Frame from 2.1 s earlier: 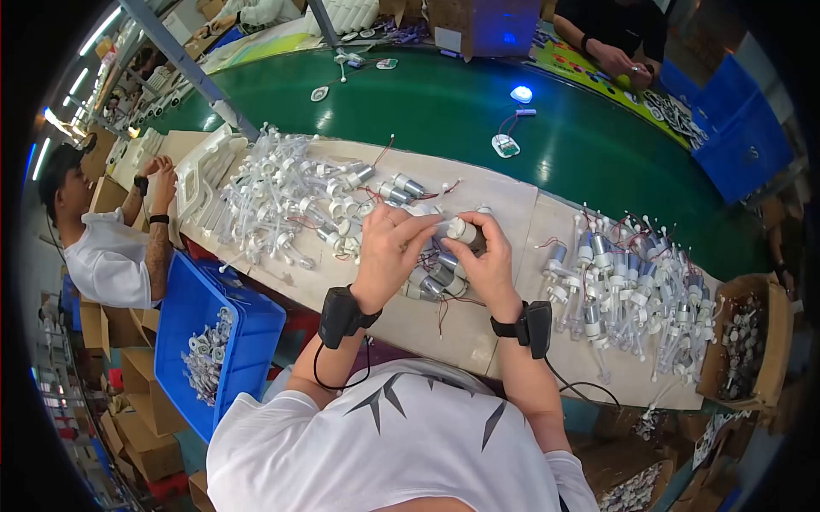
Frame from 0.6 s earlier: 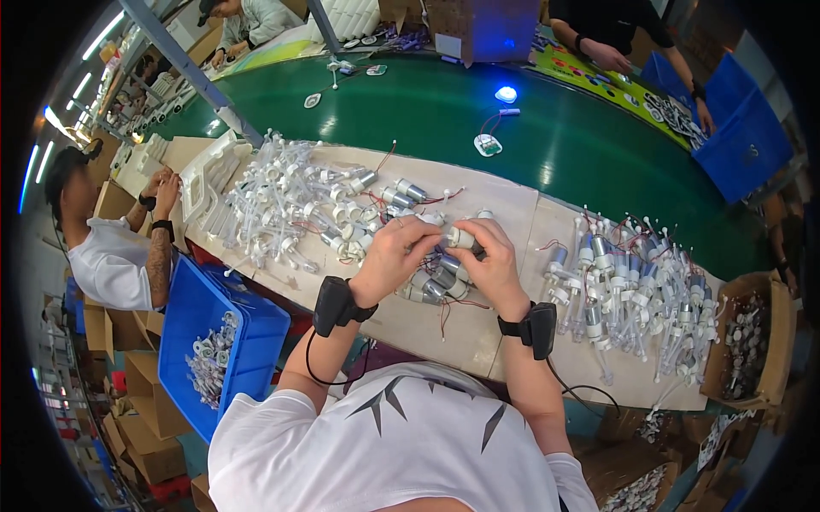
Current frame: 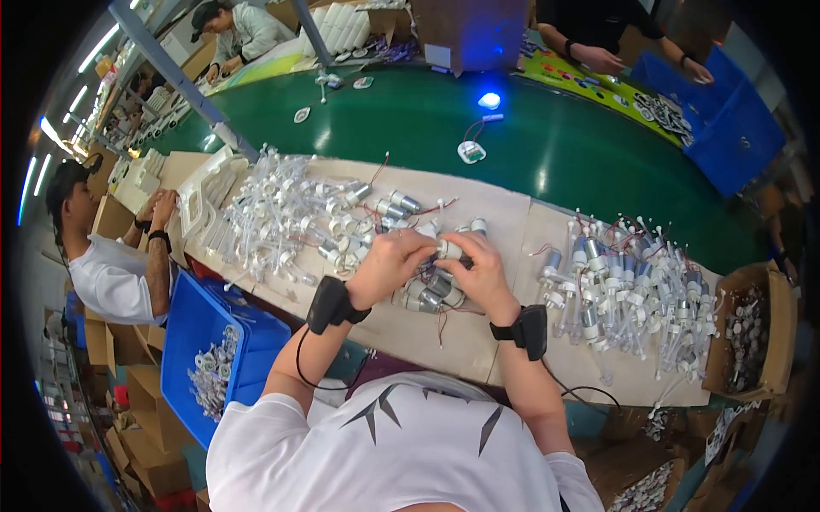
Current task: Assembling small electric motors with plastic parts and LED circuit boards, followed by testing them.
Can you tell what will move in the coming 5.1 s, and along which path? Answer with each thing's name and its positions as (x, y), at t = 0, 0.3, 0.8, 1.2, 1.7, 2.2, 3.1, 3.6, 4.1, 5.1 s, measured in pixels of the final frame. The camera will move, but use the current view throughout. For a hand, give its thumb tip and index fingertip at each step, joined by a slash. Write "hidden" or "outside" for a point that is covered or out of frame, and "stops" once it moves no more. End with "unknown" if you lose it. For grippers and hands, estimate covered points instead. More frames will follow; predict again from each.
small silver motor with white head: (455, 251) (469, 218) (512, 217) (558, 220) (519, 249) (524, 253) hidden hidden hidden hidden
clear tube with white cap: (433, 248) (442, 212) (482, 220) (529, 215) (491, 262) (497, 259) hidden hidden hidden hidden
green LED circuit board in white housing: (471, 152) (471, 152) (471, 152) (471, 152) (471, 152) (469, 137) (540, 223) (534, 237) stops
left hand: (431, 250)/(432, 243) (441, 224)/(440, 217) (478, 225)/(478, 218) (523, 219)/(521, 214) (444, 147)/(418, 140) (447, 149)/(427, 134) (466, 195)/(468, 195) (472, 212)/(475, 209) (478, 224)/(477, 211) (478, 230)/(480, 212)
right hand: (443, 262)/(449, 237) (474, 236)/(495, 211) (548, 210)/(540, 195) (614, 228)/(603, 209) (540, 218)/(537, 205) (543, 217)/(544, 211) (490, 221)/(494, 219) (490, 225)/(493, 225) (489, 225)/(490, 226) (495, 227)/(496, 227)

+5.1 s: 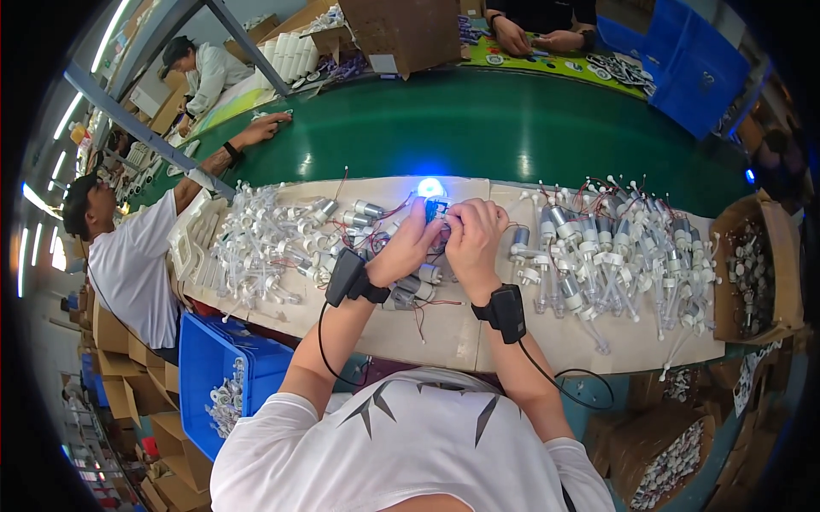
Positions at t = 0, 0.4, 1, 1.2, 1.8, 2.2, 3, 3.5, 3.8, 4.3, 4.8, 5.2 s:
small silver motor with white head: hidden hidden hidden hidden (491, 244) (485, 245) (458, 183) (433, 117) (370, 95) (320, 122) stops
clear tube with white cap: hidden hidden hidden hidden hidden (465, 270) (466, 208) (446, 153) (395, 113) (338, 118) stops
green LED circuit board in white housing: (437, 210) (440, 209) (440, 212) (442, 210) (482, 220) (472, 212) (433, 122) (405, 59) (341, 61) (285, 138) stops
left hand: (439, 222)/(439, 204) (444, 219)/(440, 209) (445, 222)/(441, 213) (447, 223)/(438, 197) (485, 231)/(469, 221) (477, 221)/(463, 211) (431, 128)/(426, 129) (407, 60)/(404, 66) (344, 61)/(337, 64) (305, 181)/(305, 174) (296, 310)/(290, 284) (292, 300)/(291, 289)
right hand: (453, 216)/(453, 215) (458, 214)/(458, 212) (458, 213)/(459, 211) (457, 214)/(458, 212) (509, 195)/(511, 193) (514, 188)/(516, 187) (534, 208)/(518, 209) (441, 267)/(441, 264) (449, 264)/(450, 264) (445, 269)/(447, 269) (354, 205)/(353, 201) (345, 220)/(342, 205)

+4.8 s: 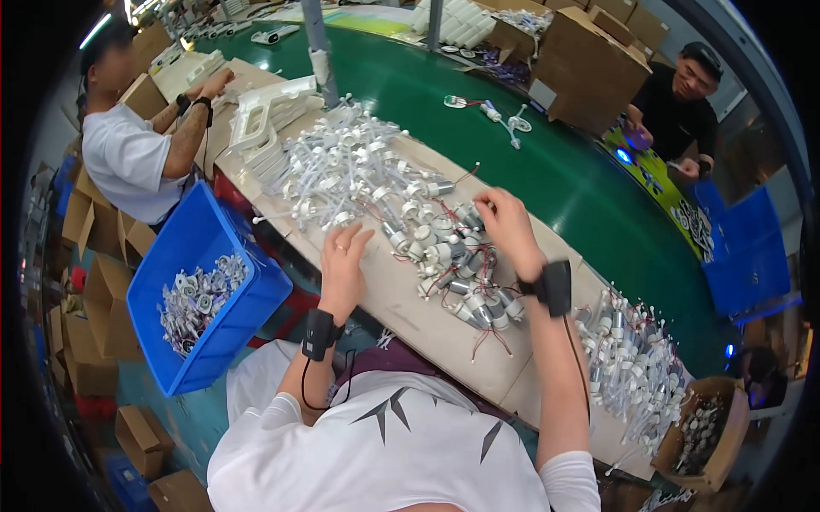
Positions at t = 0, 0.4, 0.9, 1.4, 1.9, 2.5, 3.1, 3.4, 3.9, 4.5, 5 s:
small silver motor with white head: hidden (445, 192) (534, 192) (505, 276) (502, 272) (501, 278) (497, 281) (499, 281) (496, 281) (491, 283) (505, 261)
clear tube with white cap: hidden (351, 234) (358, 230) (438, 261) (476, 269) (475, 266) (447, 304) (442, 304) (441, 305) (449, 295) (456, 287)
left hand: (354, 261)/(370, 235) (348, 246)/(355, 235) (372, 251)/(375, 245) (437, 284)/(441, 275) (463, 270)/(476, 263) (473, 271)/(487, 245) (464, 275)/(473, 261) (463, 272)/(468, 262) (462, 272)/(467, 265) (465, 275)/(467, 270) (477, 255)/(477, 256)
right hand: (481, 205)/(480, 202) (441, 205)/(445, 189) (529, 197)/(524, 189) (502, 285)/(500, 267) (503, 283)/(499, 263) (503, 287)/(507, 266) (500, 286)/(504, 270) (502, 285)/(504, 270) (501, 286)/(500, 271) (491, 291)/(492, 275) (547, 271)/(558, 262)

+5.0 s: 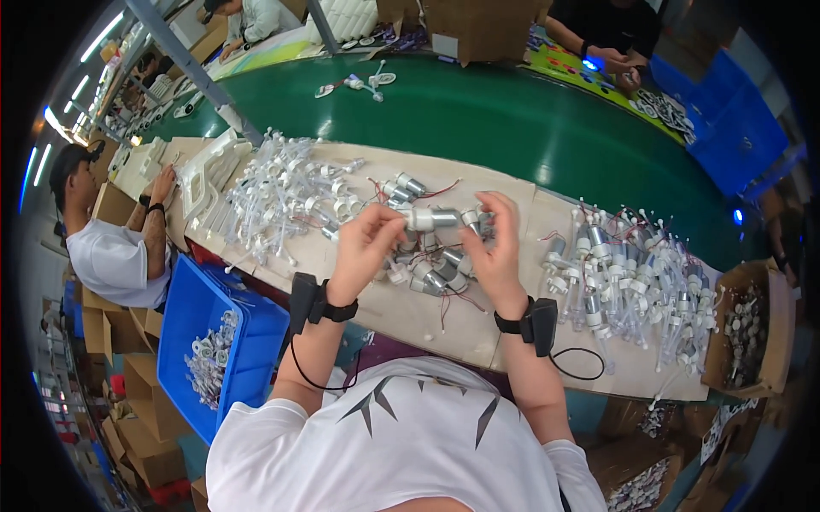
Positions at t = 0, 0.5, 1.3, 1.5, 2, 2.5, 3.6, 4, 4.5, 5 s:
small silver motor with white head: (432, 219) (449, 198) hidden hidden hidden hidden hidden hidden hidden hidden
clear tube with white cap: (392, 262) (453, 237) hidden hidden hidden hidden hidden hidden hidden hidden
small silver motor with white head: (483, 217) (483, 217) (483, 217) (482, 213) (521, 201) (536, 200) (495, 204) (492, 207) (443, 230) (435, 233)
clear tube with white cap: hidden hidden hidden hidden hidden hidden (325, 198) (311, 184) (371, 230) (389, 245)
left hand: (400, 224)/(402, 224) (425, 221)/(427, 221) (398, 281)/(409, 270) (334, 265)/(339, 250) (280, 259)/(277, 246) (332, 228)/(318, 234) (329, 199)/(312, 203) (317, 191)/(313, 172) (395, 234)/(380, 217) (414, 250)/(404, 236)
right hand: (472, 213)/(481, 198) (456, 219)/(458, 203) (503, 214)/(515, 193) (479, 219)/(495, 203) (518, 200)/(528, 194) (530, 200)/(543, 187) (489, 209)/(500, 189) (484, 213)/(497, 190) (439, 242)/(444, 207) (429, 249)/(433, 215)

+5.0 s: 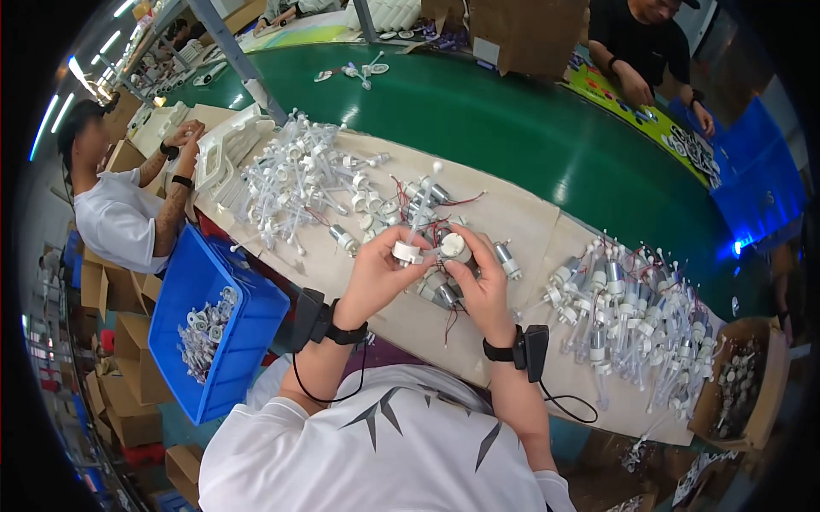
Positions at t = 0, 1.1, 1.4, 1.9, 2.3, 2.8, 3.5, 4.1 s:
small silver motor with white head: (457, 250) (449, 257) (446, 261) (444, 260) (445, 260) (444, 264) (441, 266) (446, 273)
left hand: (431, 261)/(424, 246) (421, 264)/(419, 252) (417, 264)/(417, 258) (416, 265)/(416, 259) (416, 263)/(416, 256) (418, 268)/(417, 262) (418, 273)/(416, 264) (418, 276)/(416, 269)
right hand: (447, 263)/(456, 229) (444, 269)/(448, 243) (445, 273)/(446, 249) (443, 275)/(444, 249) (444, 274)/(445, 248) (444, 276)/(444, 252) (439, 282)/(440, 256) (444, 286)/(446, 259)

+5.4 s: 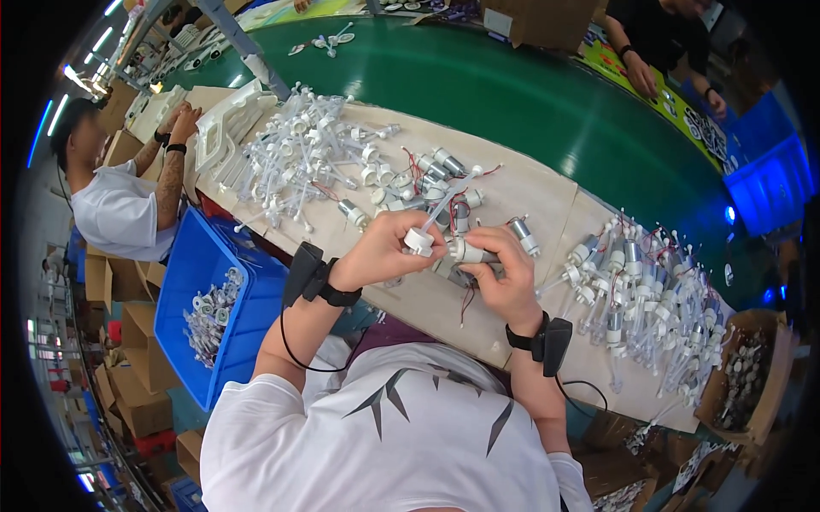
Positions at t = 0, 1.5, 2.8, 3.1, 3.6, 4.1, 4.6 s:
small silver motor with white head: (523, 236) (523, 236) (530, 220) (532, 221) (533, 221) (530, 225) (494, 256)
clear tube with white cap: hidden hidden hidden hidden (319, 110) (290, 104) (424, 194)
left hand: (439, 256)/(436, 251) (313, 215)/(319, 202) (305, 206)/(297, 205) (313, 171)/(303, 169) (326, 112)/(314, 119) (299, 111)/(301, 119) (401, 169)/(420, 179)
right hand: (466, 262)/(473, 240) (555, 249)/(551, 235) (541, 207)/(544, 201) (540, 209)/(544, 202) (535, 210)/(541, 202) (529, 216)/(538, 206) (480, 235)/(480, 216)

